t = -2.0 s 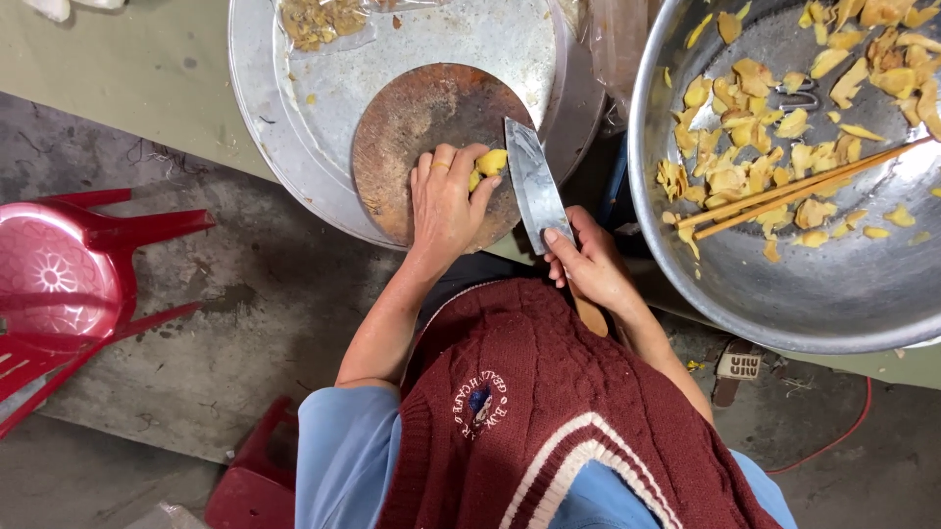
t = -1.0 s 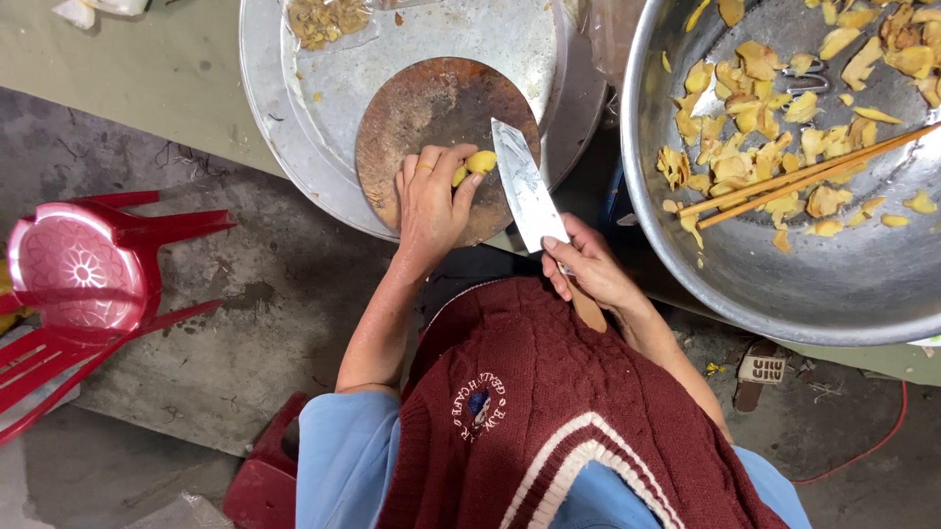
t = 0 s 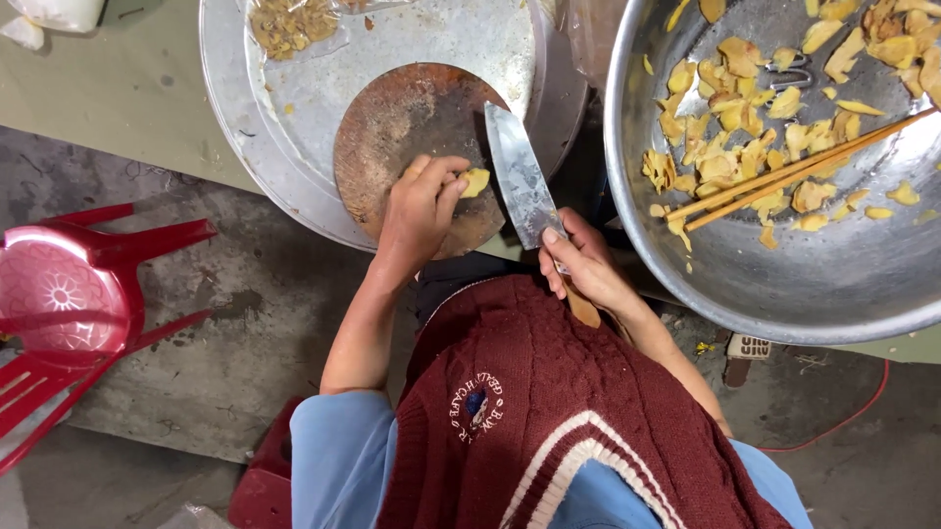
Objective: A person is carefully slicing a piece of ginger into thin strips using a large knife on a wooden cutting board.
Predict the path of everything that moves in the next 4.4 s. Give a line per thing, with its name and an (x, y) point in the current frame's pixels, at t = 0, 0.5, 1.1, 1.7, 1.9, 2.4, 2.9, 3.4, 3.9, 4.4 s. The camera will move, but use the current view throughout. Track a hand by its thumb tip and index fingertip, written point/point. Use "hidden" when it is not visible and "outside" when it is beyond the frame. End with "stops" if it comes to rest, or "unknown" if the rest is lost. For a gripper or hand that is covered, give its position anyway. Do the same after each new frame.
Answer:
right hand: (547, 233)/(537, 236) (543, 227)/(532, 239) (539, 229)/(532, 241) (534, 228)/(529, 239) (529, 218)/(523, 231) (537, 228)/(532, 239) stops

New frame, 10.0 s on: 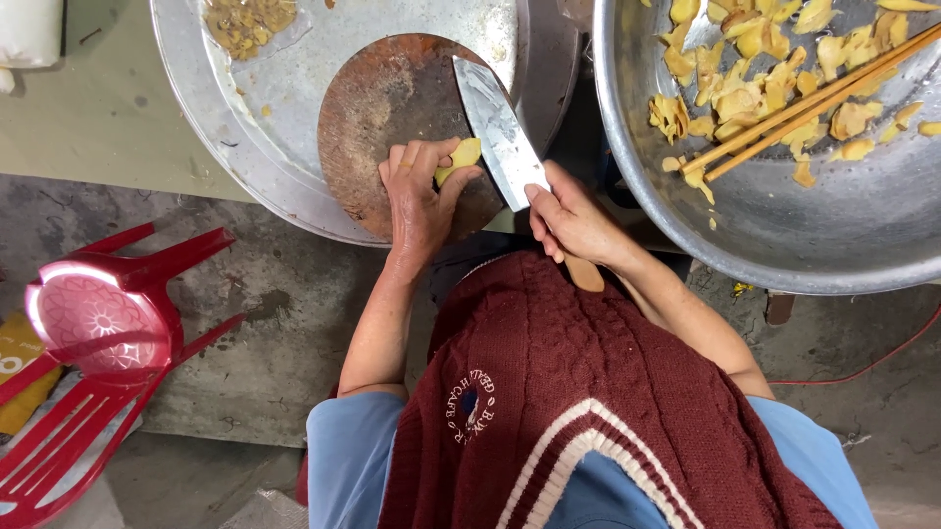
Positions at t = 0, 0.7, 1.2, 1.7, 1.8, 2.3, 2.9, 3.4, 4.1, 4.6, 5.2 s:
large knife with wooden handle: (518, 172) (510, 161) (508, 162) (506, 157) (505, 151) (509, 139) (508, 144) (502, 136) (507, 152) stops
piece of peeled yellow ginger: (462, 156) (463, 157) (463, 156) (459, 157) (458, 150) (456, 123) stops
left hand: (483, 171)/(458, 144) (482, 172)/(458, 146) (484, 174)/(457, 146) (471, 179)/(444, 151) (467, 169)/(446, 145) (463, 138)/(445, 114) (460, 132)/(446, 115) (459, 133)/(445, 115) stops
right hand: (531, 190)/(525, 200) (523, 178)/(516, 186) (522, 180)/(517, 186) (520, 174)/(517, 183) (518, 167)/(516, 177) (520, 162)/(518, 174) (520, 161)/(521, 177) (513, 151)/(515, 166) (519, 169)/(520, 185) (520, 170)/(522, 184) (522, 162)/(522, 178)

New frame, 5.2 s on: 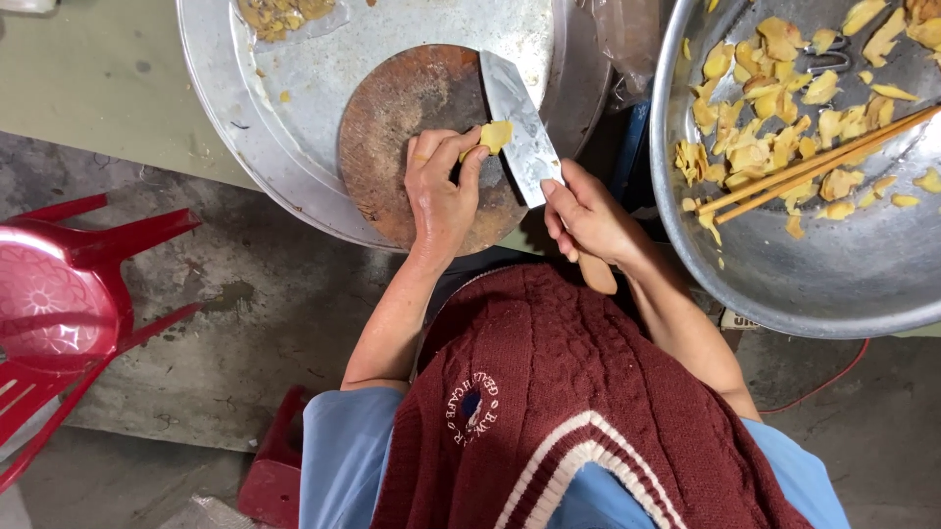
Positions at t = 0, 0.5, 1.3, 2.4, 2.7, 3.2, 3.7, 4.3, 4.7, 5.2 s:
large knife with wooden handle: (537, 169) (531, 170) (528, 168) (518, 166) (522, 173) (521, 175) (520, 177) (524, 190) stops
left hand: (486, 146)/(480, 132) (486, 144)/(481, 133) (489, 146)/(479, 137) (469, 152)/(469, 141) (473, 154)/(471, 143) (472, 156)/(467, 147) (470, 153)/(470, 151) stops
right hand: (546, 184)/(542, 199) (540, 185)/(535, 194) (538, 183)/(535, 194) (529, 184)/(531, 196) (532, 189)/(534, 201) (532, 190)/(533, 201) (531, 194)/(534, 203) (536, 207)/(533, 217) stops

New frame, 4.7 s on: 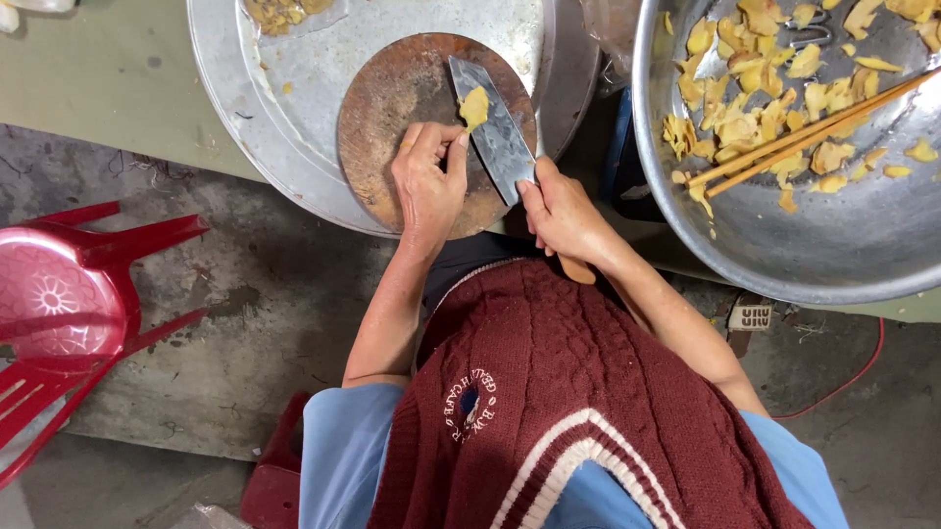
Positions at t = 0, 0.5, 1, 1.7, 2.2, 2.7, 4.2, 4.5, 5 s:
large knife with wooden handle: (513, 169) (511, 173) (511, 175) (514, 183) (516, 184) (509, 173) (491, 163) (486, 161) (476, 167)
piece of peeled yellow ginger: (473, 110) (472, 113) (469, 112) (464, 110) (463, 110) (460, 107) (436, 108) (433, 109) (415, 122)
left hand: (461, 135)/(461, 135) (461, 137)/(461, 137) (453, 142)/(454, 136) (452, 143)/(451, 140) (448, 139)/(450, 138) (449, 138)/(450, 138) (443, 136)/(440, 141) (446, 139)/(441, 143) (436, 144)/(415, 136)
right hand: (524, 184)/(525, 195) (522, 188)/(522, 194) (521, 189)/(523, 200) (527, 197)/(528, 206) (531, 200)/(532, 208) (523, 187)/(528, 196) (502, 181)/(518, 184) (496, 187)/(510, 190) (495, 199)/(501, 200)

